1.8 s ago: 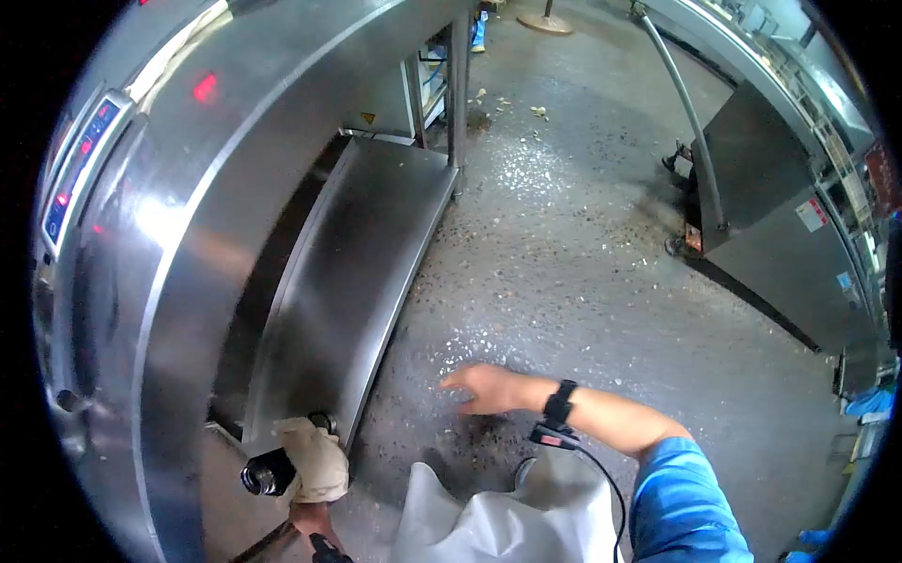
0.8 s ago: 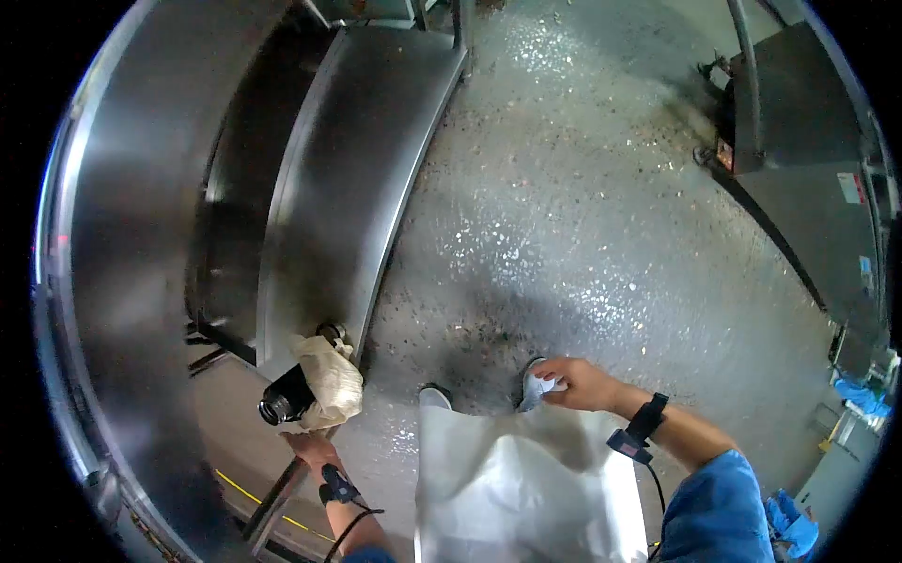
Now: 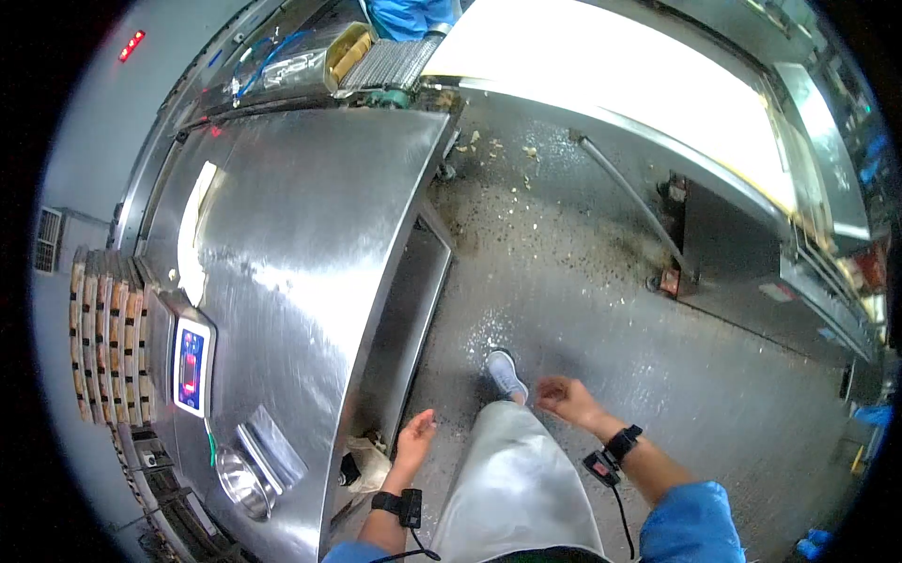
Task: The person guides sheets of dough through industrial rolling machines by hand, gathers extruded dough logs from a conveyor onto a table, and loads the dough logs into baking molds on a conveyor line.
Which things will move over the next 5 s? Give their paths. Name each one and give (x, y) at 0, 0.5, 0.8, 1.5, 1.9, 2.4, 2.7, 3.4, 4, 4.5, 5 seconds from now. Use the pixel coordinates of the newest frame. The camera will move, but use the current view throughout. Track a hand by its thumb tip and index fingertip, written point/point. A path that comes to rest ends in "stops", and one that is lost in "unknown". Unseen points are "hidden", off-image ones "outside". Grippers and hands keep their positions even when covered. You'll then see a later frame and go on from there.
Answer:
off-white cloth: (366, 463) (366, 463) (366, 463) (366, 463) (366, 463) (366, 463) (366, 463) (366, 463) (366, 463) (370, 460) (372, 485)
small dough lump: hidden hidden hidden hidden (517, 198) (317, 185) (206, 248) stops
left hand: (432, 427)/(431, 412) (441, 358)/(438, 347) (435, 362)/(434, 361) (448, 325)/(451, 330) (474, 303)/(483, 297) (292, 235)/(305, 222) (206, 367)/(233, 338) (410, 502)/(411, 487) (385, 494)/(374, 489) (381, 481)/(371, 471) (366, 501)/(352, 496)
right hand: (538, 402)/(536, 384) (467, 124)/(478, 119) (471, 146)/(480, 143) (474, 168)/(473, 166) (492, 129)/(487, 132) (248, 114)/(246, 108) (223, 134)/(215, 170) (509, 364)/(498, 362) (566, 491)/(563, 483) (508, 511)/(506, 503) (495, 523)/(492, 514)

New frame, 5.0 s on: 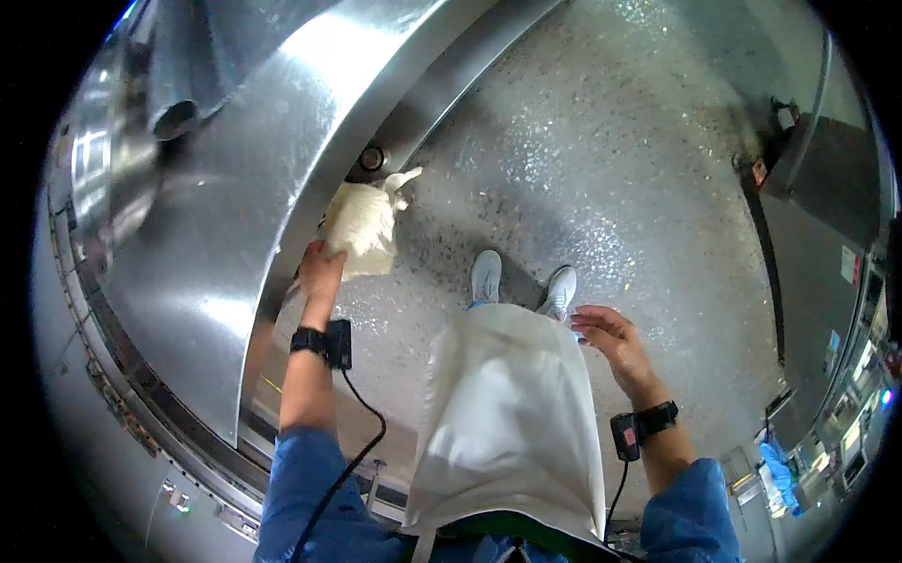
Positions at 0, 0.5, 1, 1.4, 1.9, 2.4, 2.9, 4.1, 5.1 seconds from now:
off-white cloth: (362, 225) (745, 466) hidden hidden hidden hidden (739, 426) (519, 195) hidden
left hand: (343, 253)/(322, 243) (624, 420)/(667, 380) (822, 517)/(850, 448) unknown
right hand: (588, 330)/(581, 312) (686, 401)/(641, 315) unknown

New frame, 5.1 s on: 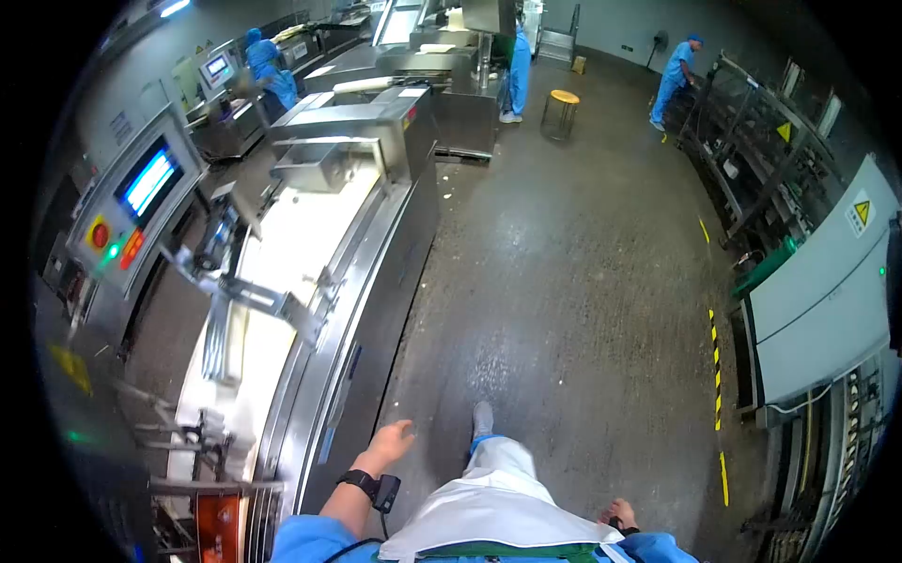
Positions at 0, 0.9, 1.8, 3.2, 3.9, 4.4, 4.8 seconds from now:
right hand: (614, 495)/(607, 500) (576, 242)/(577, 246) (499, 82)/(498, 84) (533, 70)/(531, 73) (579, 76)/(577, 80) (611, 77)/(610, 79) (605, 76)/(604, 79)

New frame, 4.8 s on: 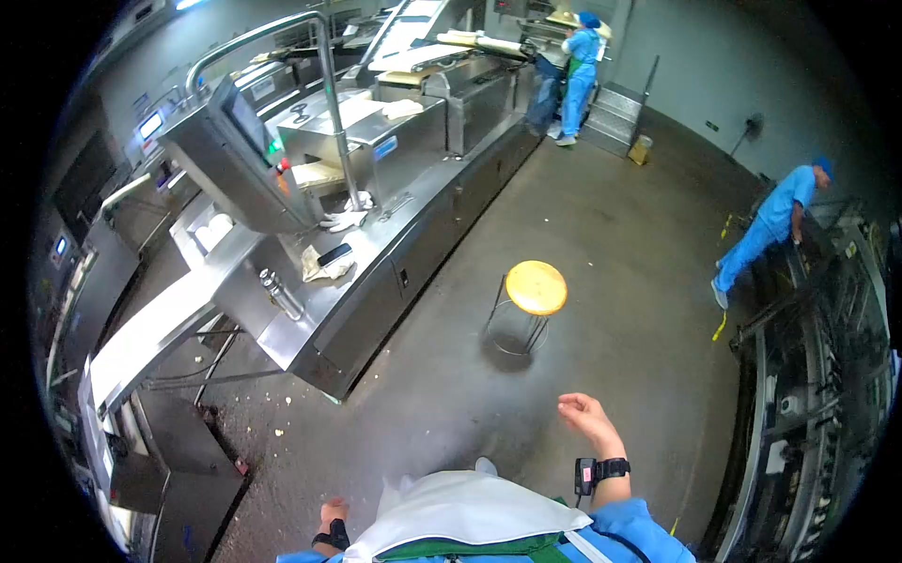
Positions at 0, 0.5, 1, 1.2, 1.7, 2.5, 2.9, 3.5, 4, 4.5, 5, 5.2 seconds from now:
left hand: (348, 507)/(342, 499) (356, 529)/(351, 526) (351, 518)/(347, 513) (350, 518)/(345, 514) (351, 525)/(347, 522) (311, 502)/(309, 501) (299, 495)/(298, 492) (228, 461)/(222, 454) (163, 303)/(164, 295) (177, 238)/(180, 230) (231, 206)/(237, 198) (244, 207)/(249, 200)
right hand: (560, 407)/(561, 401) (510, 397)/(510, 388) (517, 405)/(518, 397) (518, 408)/(519, 400) (501, 407)/(501, 400) (469, 439)/(475, 431) (417, 378)/(421, 371) (265, 342)/(272, 337) (181, 275)/(187, 269) (198, 214)/(204, 213) (228, 214)/(238, 212) (232, 214)/(241, 213)

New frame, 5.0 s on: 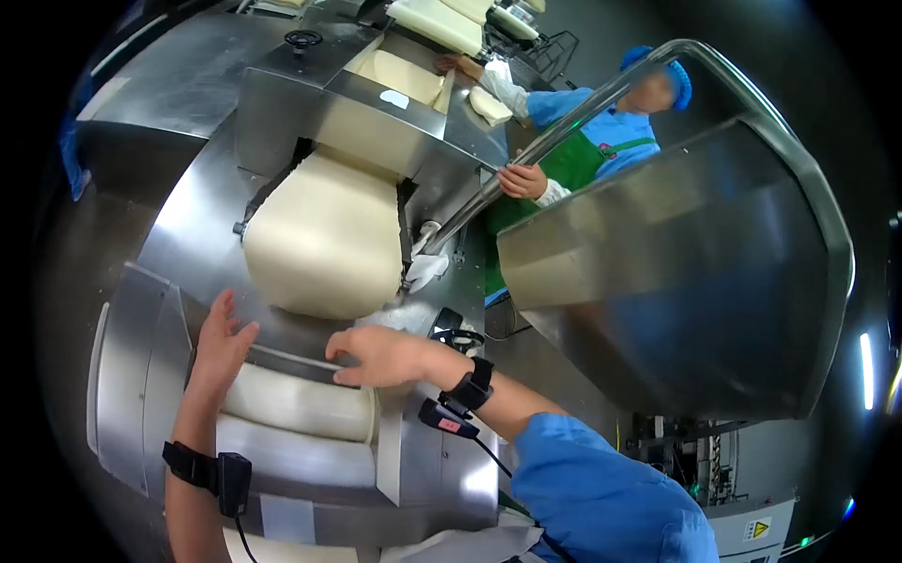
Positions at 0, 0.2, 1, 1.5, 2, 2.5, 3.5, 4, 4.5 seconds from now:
long wide dough sheet: (324, 239) (324, 239) (324, 239) (332, 236) (338, 234) (337, 230) (337, 220) (339, 230) (336, 231)
left hand: (252, 327)/(232, 290) (250, 302)/(226, 270) (261, 282)/(250, 262) (263, 296)/(256, 277) (275, 317)/(266, 293) (284, 272)/(290, 278) (262, 279)/(254, 262) (254, 315)/(250, 301) (274, 366)/(265, 339)
right hand: (339, 379)/(335, 355) (334, 370)/(330, 348) (345, 364)/(341, 344) (335, 360)/(332, 341) (336, 353)/(333, 336) (322, 346)/(327, 307) (314, 340)/(313, 298) (347, 321)/(337, 315) (348, 330)/(332, 323)

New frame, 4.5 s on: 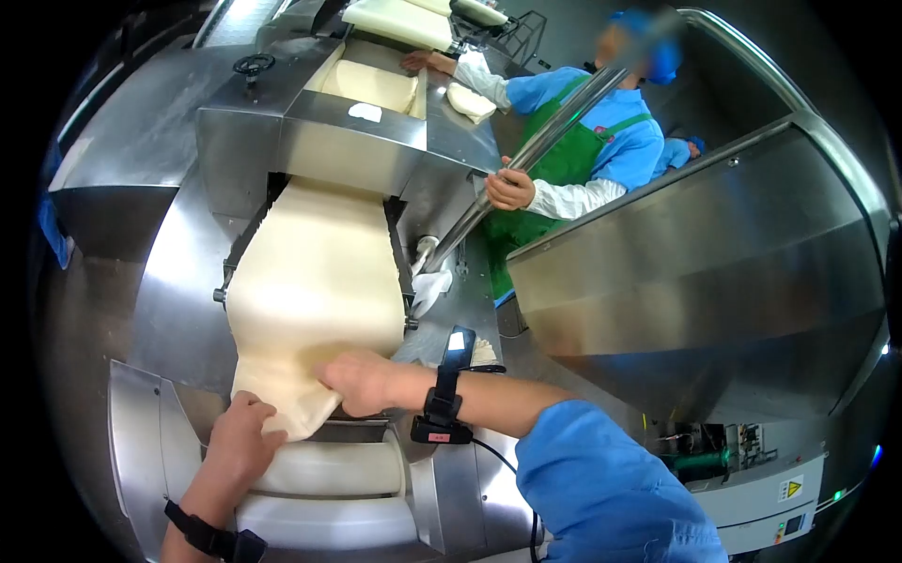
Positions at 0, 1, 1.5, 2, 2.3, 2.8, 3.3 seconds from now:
long wide dough sheet: (314, 293) (302, 334) (320, 337) stops
left hand: (281, 442)/(266, 413) (256, 463)/(265, 458) (271, 490)/(272, 490) (282, 474)/(285, 454) (284, 486)/(286, 454) (281, 492)/(258, 448) (275, 501)/(250, 465)
right hand: (351, 392)/(332, 387) (351, 439)/(325, 426) (371, 475)/(349, 466) (323, 437)/(306, 416) (277, 404)/(261, 370) (279, 409)/(266, 374) (274, 397)/(251, 357)

